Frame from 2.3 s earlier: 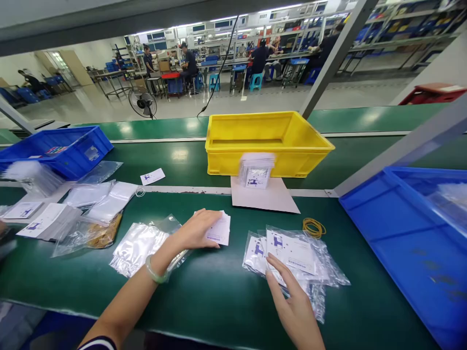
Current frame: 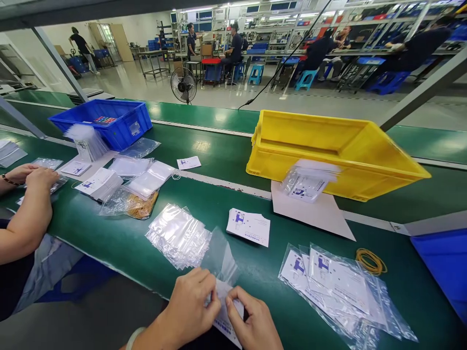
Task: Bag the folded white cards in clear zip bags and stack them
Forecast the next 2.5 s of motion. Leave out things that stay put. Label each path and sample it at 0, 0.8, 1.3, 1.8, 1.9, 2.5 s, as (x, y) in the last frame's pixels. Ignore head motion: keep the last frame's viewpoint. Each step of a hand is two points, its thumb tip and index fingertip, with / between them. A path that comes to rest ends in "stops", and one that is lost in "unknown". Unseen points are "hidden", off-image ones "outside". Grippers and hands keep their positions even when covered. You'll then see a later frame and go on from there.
folded white card: (228, 313) (222, 300) (218, 292) (240, 308) (248, 320) (254, 333)
clear zip bag: (219, 261) (213, 274) (221, 290) (245, 312) (256, 325) (269, 341)
left hand: (209, 289)/(210, 302) (205, 277)/(205, 289) (216, 287)/(211, 304) (224, 297)/(231, 279) (228, 303)/(228, 312) (243, 319)/(243, 337)

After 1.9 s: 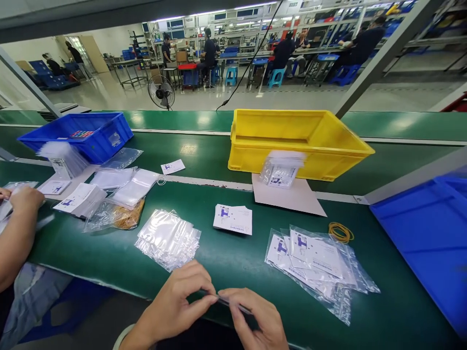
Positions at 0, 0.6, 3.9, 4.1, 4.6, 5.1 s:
folded white card: (232, 304) (238, 316) hidden hidden hidden hidden
clear zip bag: (231, 303) (242, 314) hidden hidden hidden hidden
clear zip bag: hidden hidden hidden hidden (222, 257) (205, 263)
left hand: (213, 293)/(214, 301) (228, 305)/(229, 321) unknown
right hand: (234, 304)/(224, 306) (235, 311)/(231, 330) unknown

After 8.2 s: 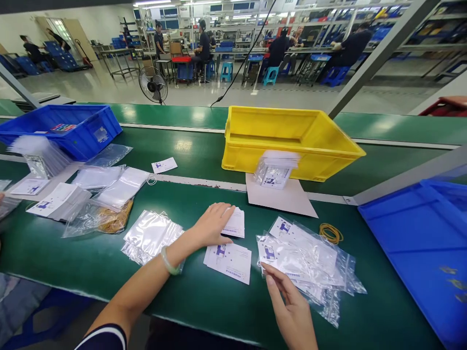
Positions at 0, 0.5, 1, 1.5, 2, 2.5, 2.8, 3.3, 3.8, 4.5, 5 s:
folded white card: hidden (234, 252) (233, 262) (248, 276) (225, 277) (209, 290) (212, 297) (203, 302) (210, 298) (222, 291) (217, 285)
clear zip bag: hidden hidden hidden (169, 243) (162, 243) (199, 250) (197, 244) (202, 262) (198, 276) (213, 279) (215, 281)
left hand: (230, 246)/(237, 212) (233, 272)/(244, 232) (238, 285)/(245, 250) (189, 257)/(183, 242) (159, 253)/(156, 263) (197, 281)/(198, 290) (204, 286)/(198, 295) (183, 273)/(187, 284) (179, 277)/(176, 286) (200, 279)/(201, 291) (206, 273)/(204, 282)
right hand: (266, 276)/(261, 267) (274, 274)/(267, 269) (261, 272)/(258, 264) (254, 268)/(254, 262) (236, 276)/(232, 269) (199, 278)/(195, 278) (205, 279)/(203, 293) (200, 280)/(204, 297) unknown

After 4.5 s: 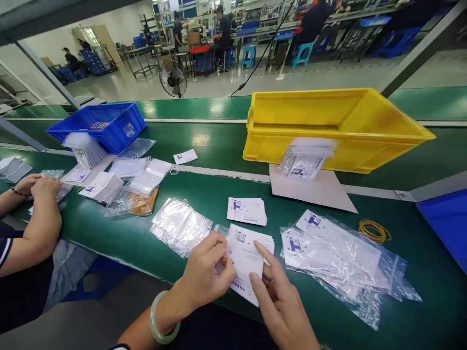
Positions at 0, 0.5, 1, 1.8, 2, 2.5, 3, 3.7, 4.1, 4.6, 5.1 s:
folded white card: (244, 272) (239, 266) (235, 269) (226, 269) (226, 275) (246, 278) (248, 288) (308, 246) stops
clear zip bag: (235, 261) (237, 262) (235, 269) (226, 269) (225, 275) (246, 277) (248, 287) (315, 249) stops
folded white card: hidden hidden hidden hidden hidden hidden hidden (256, 250) (272, 258) (246, 258) (231, 266)
left hand: (223, 256)/(224, 266) (230, 250)/(228, 258) (229, 258)/(229, 268) (229, 268)/(227, 276) (231, 274)/(229, 286) (250, 270)/(249, 277) (262, 281)/(258, 291) (259, 271)/(271, 232) (214, 245)/(211, 233) (182, 247)/(183, 250) (175, 246)/(179, 250)
right hand: (255, 272)/(250, 247) (236, 267)/(232, 255) (247, 270)/(240, 269) (238, 271)/(228, 276) (238, 278)/(229, 285) (269, 279)/(261, 286) (269, 283)/(265, 297) (320, 260)/(313, 254) (285, 253)/(280, 250) (262, 258)/(251, 252) (244, 259)/(234, 255)

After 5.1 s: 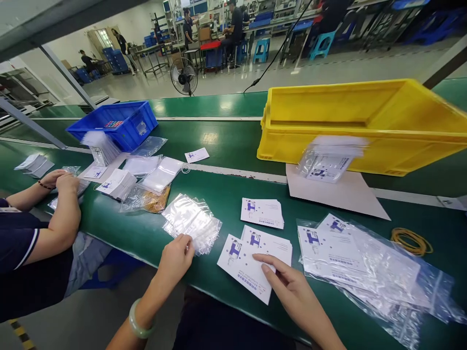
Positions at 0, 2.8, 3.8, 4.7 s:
folded white card: (247, 268) (252, 276) hidden (263, 281)
clear zip bag: (197, 227) (218, 255) (233, 248) (262, 278)
left hand: (188, 244)/(192, 248) (212, 251)/(212, 264) (231, 256)/(235, 271) (251, 277)/(253, 275)
right hand: (262, 263)/(250, 257) (267, 271)/(259, 274) unknown

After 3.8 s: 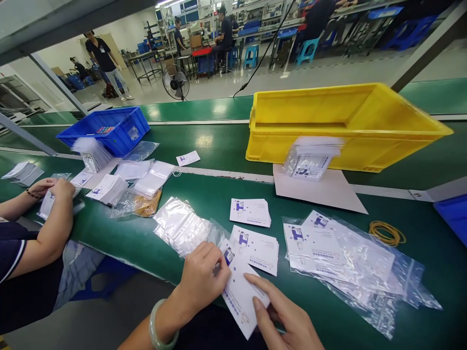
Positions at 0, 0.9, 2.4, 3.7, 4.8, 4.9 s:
folded white card: hidden (243, 278) (336, 262) (367, 273) hidden hidden
clear zip bag: (217, 248) (242, 276) (343, 263) (377, 270) hidden hidden
pile of bagged cards: (352, 265) (352, 265) (354, 262) (426, 265) (353, 169) (335, 159)
left hand: (217, 256)/(220, 270) (233, 274)/(235, 273) (353, 268)/(342, 232) (384, 275)/(370, 255) (349, 155)/(352, 150) (335, 151)/(337, 147)

